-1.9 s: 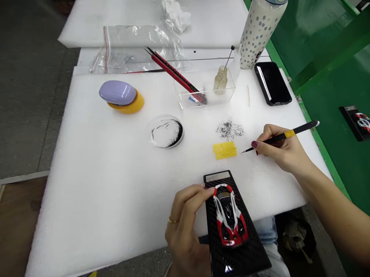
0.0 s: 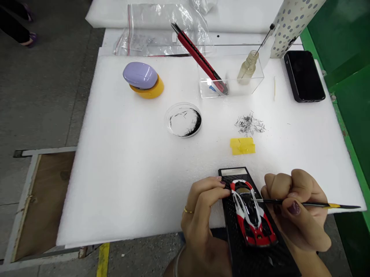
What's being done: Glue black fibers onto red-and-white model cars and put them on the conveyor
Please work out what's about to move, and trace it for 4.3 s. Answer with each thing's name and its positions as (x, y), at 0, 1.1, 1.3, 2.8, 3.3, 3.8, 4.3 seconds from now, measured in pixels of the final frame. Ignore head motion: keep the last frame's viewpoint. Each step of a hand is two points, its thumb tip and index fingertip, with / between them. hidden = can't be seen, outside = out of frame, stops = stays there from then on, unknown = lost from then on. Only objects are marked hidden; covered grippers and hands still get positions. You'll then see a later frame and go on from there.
black tweezers with yellow band: (306, 204) (305, 205) (305, 205) outside outside (280, 249) (272, 59)
red-and-white model car on black base: (253, 217) (253, 217) (253, 217) outside outside stops
red-and-white model car on black base: hidden hidden hidden outside outside (267, 233) (241, 215)
right hand: (287, 201)/(296, 209) (284, 201)/(294, 208) (284, 201)/(293, 208) outside outside (257, 249)/(269, 253) (260, 36)/(261, 47)

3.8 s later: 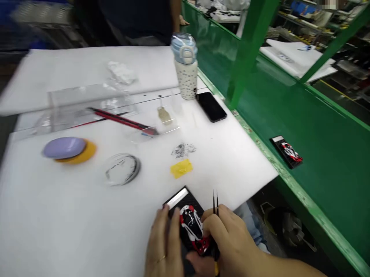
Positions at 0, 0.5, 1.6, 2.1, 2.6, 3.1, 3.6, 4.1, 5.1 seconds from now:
black tweezers with yellow band: (216, 235) (175, 106) (202, 180) (206, 169) (169, 101) (197, 125) (200, 130) stops
glue needle with dark round head: (161, 102) hidden (191, 183) (201, 182) (155, 96) (157, 105) stops
red-and-white model car on black base: (193, 228) (191, 227) (167, 233) (167, 232) (157, 230) (169, 221) (171, 221) (170, 221) (167, 221)
right hand: (201, 247)/(204, 243) (158, 97)/(165, 101) (180, 171)/(198, 183) (190, 159)/(205, 172) (130, 86)/(158, 97) (181, 138)/(190, 140) (186, 142)/(193, 141) (182, 141)/(194, 141) (185, 145)/(195, 143)

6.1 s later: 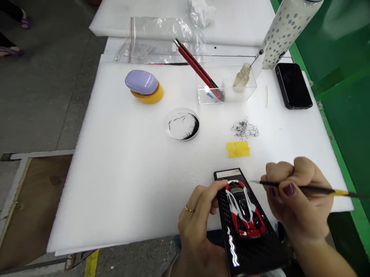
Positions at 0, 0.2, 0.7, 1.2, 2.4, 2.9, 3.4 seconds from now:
black tweezers with yellow band: (309, 189) (304, 203) (298, 205) (296, 204) (297, 204) (301, 201) (347, 244)
red-and-white model car on black base: (246, 214) (247, 212) (247, 213) (247, 214) (247, 214) (247, 215) (276, 208)
left hand: (232, 209)/(226, 184) (239, 222)/(226, 183) (235, 207)/(228, 185) (232, 205)/(226, 186) (239, 230)/(225, 185) (233, 209)/(228, 187) (312, 241)/(262, 192)
right hand: (278, 179)/(292, 189) (279, 196)/(289, 204) (274, 199)/(285, 207) (272, 197)/(285, 207) (271, 198)/(284, 208) (288, 195)/(294, 199) (295, 219)/(305, 223)

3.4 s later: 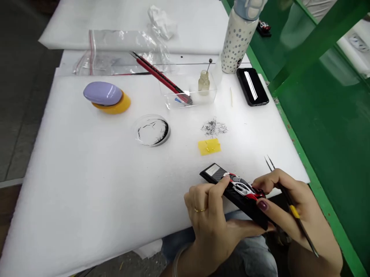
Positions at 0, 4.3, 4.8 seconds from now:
red-and-white model car on black base: (264, 28) (264, 28) (257, 87)

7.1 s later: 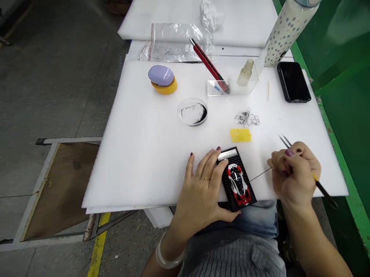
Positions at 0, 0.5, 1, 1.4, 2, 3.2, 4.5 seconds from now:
black tweezers with yellow band: (309, 172) (295, 53) (315, 92) (291, 94) (282, 101) (289, 104) (287, 158)
glue needle with dark round head: (274, 166) (274, 39) (257, 57) stops
left hand: (240, 210)/(227, 162) (257, 233)/(222, 185) (259, 221)/(226, 180) (261, 226)/(229, 180) (238, 218)/(230, 180) (247, 222)/(227, 179) (263, 236)/(225, 178)
right hand: (283, 148)/(295, 165) (285, 2)/(286, 35) (302, 76)/(275, 92) (262, 108)/(266, 113) (257, 114)/(265, 113) (257, 113)/(268, 116) (269, 158)/(275, 163)

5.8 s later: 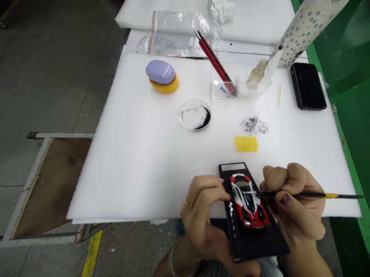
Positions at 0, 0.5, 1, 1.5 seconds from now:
black tweezers with yellow band: (305, 195) (323, 192) (350, 232) outside
red-and-white model car on black base: (250, 205) (251, 206) (280, 199) outside
left hand: outside/(227, 198) outside/(231, 203) (343, 249)/(285, 214) (242, 189)/(234, 182)
right hand: (277, 192)/(290, 197) (307, 190)/(307, 189) (297, 210)/(314, 210) outside

